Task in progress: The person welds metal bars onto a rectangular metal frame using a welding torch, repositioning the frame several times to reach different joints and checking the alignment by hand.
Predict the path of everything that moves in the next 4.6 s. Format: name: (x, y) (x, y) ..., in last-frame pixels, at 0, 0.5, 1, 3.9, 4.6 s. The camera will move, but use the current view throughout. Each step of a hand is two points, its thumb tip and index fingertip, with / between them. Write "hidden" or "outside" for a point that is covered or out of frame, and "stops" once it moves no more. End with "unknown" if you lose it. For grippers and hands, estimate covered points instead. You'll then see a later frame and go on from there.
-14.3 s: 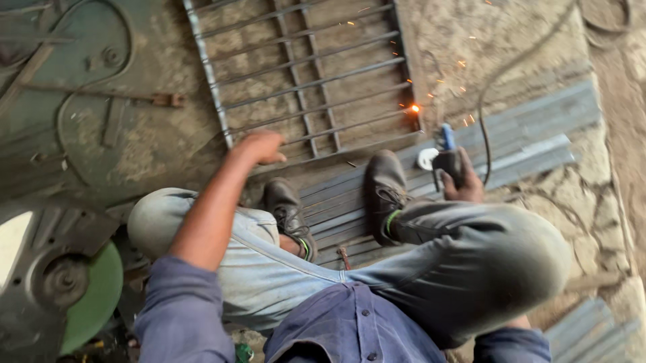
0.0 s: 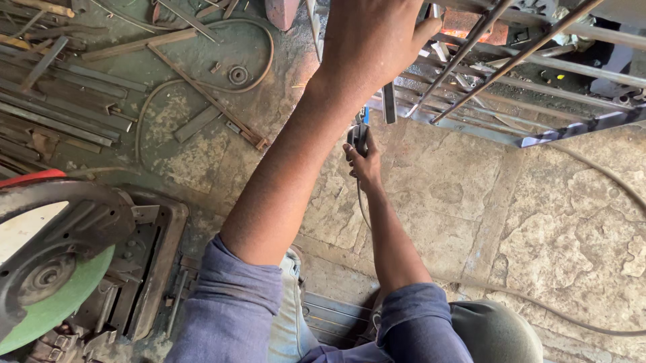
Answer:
rectangular metal frame with bars: hidden hidden (484, 64) (510, 39) (574, 21)
right hand: (345, 148)/(369, 129) (351, 140)/(372, 126) (351, 137)/(372, 124) (349, 140)/(366, 126) (340, 160)/(344, 156)

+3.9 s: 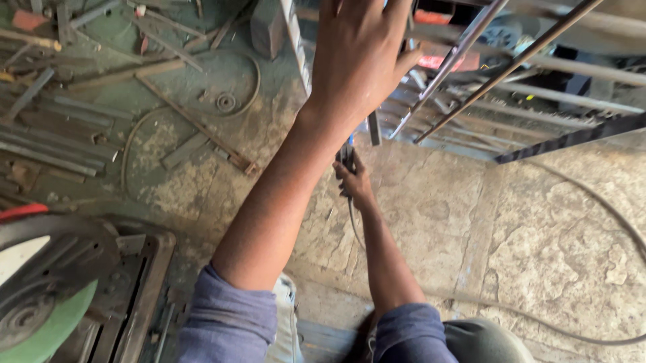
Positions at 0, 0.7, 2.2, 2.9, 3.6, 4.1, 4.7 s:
rectangular metal frame with bars: (469, 76) (519, 62) (510, 79) (506, 62) (501, 53) (489, 77) (507, 68)
blue and black welding torch: (348, 157) (341, 166) (476, 182) (477, 173) (471, 173) (470, 178) (479, 171)
left hand: (417, 50)/outside (415, 46)/outside (396, 22)/outside (412, 24)/outside (408, 12)/outside (398, 36)/outside (408, 37)/outside
right hand: (335, 166)/(351, 151) (327, 185)/(331, 181) (461, 189)/(483, 176) (458, 179)/(477, 170) (461, 164)/(477, 163) (452, 183)/(480, 171) (457, 180)/(488, 171)

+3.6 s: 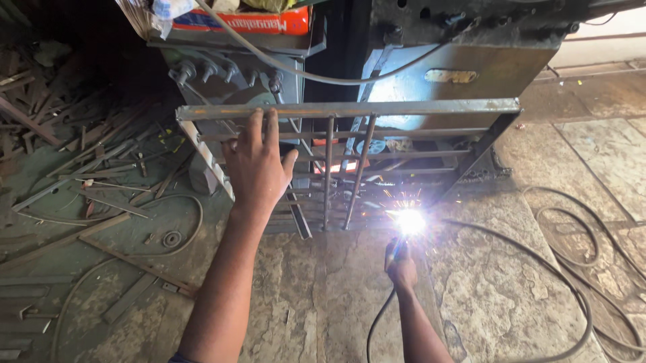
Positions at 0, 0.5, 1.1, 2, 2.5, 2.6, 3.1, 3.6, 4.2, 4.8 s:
rectangular metal frame with bars: (343, 161) (346, 174) (350, 167) (351, 168) (350, 167) (350, 168) (352, 168) (354, 175) (355, 173) (363, 166)
blue and black welding torch: (398, 250) (401, 255) (406, 248) (407, 252) (407, 254) (407, 250) (408, 251) (471, 296) (492, 305) (504, 288)
left hand: (294, 155)/(271, 109) (294, 166)/(266, 120) (300, 166)/(272, 116) (304, 165)/(273, 114) (302, 168)/(275, 116) (303, 166)/(279, 117) (302, 170)/(280, 116) (304, 165)/(281, 122) (314, 159)/(291, 123) (344, 171)/(326, 180)
right hand: (390, 246)/(402, 243) (392, 266)/(409, 250) (396, 262)/(414, 248) (398, 265)/(412, 249) (397, 267)/(413, 247) (396, 267)/(414, 248) (399, 265)/(419, 250) (448, 312)/(481, 304) (460, 307)/(483, 302) (456, 164)/(458, 154)

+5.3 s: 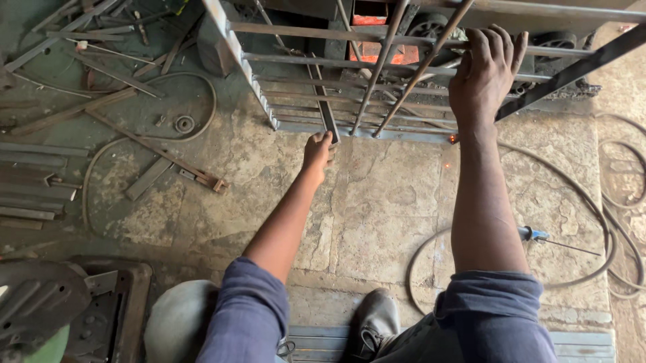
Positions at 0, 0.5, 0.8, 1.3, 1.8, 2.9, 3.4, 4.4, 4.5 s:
rectangular metal frame with bars: (404, 63) (399, 54) (395, 53) (393, 55) (397, 49) (392, 51) (387, 49) (401, 74) (419, 77)
short angle iron piece: (327, 116) (324, 112) (321, 110) (315, 98) (316, 95) (341, 225) stops
left hand: (330, 133)/(327, 135) (330, 131)/(336, 131) (325, 124)/(332, 131) (321, 119)/(330, 127) (339, 118)/(335, 127) (334, 111)/(306, 80) (326, 78)/(299, 33) (320, 103)/(314, 113) (341, 143)/(331, 145)
right hand: (474, 50)/(470, 29) (473, 43)/(467, 28) (465, 43)/(478, 11) (465, 36)/(459, 28) (460, 35)/(457, 36) (460, 38)/(454, 33) (508, 108)/(498, 109) outside/(584, 45) outside/(553, 29)

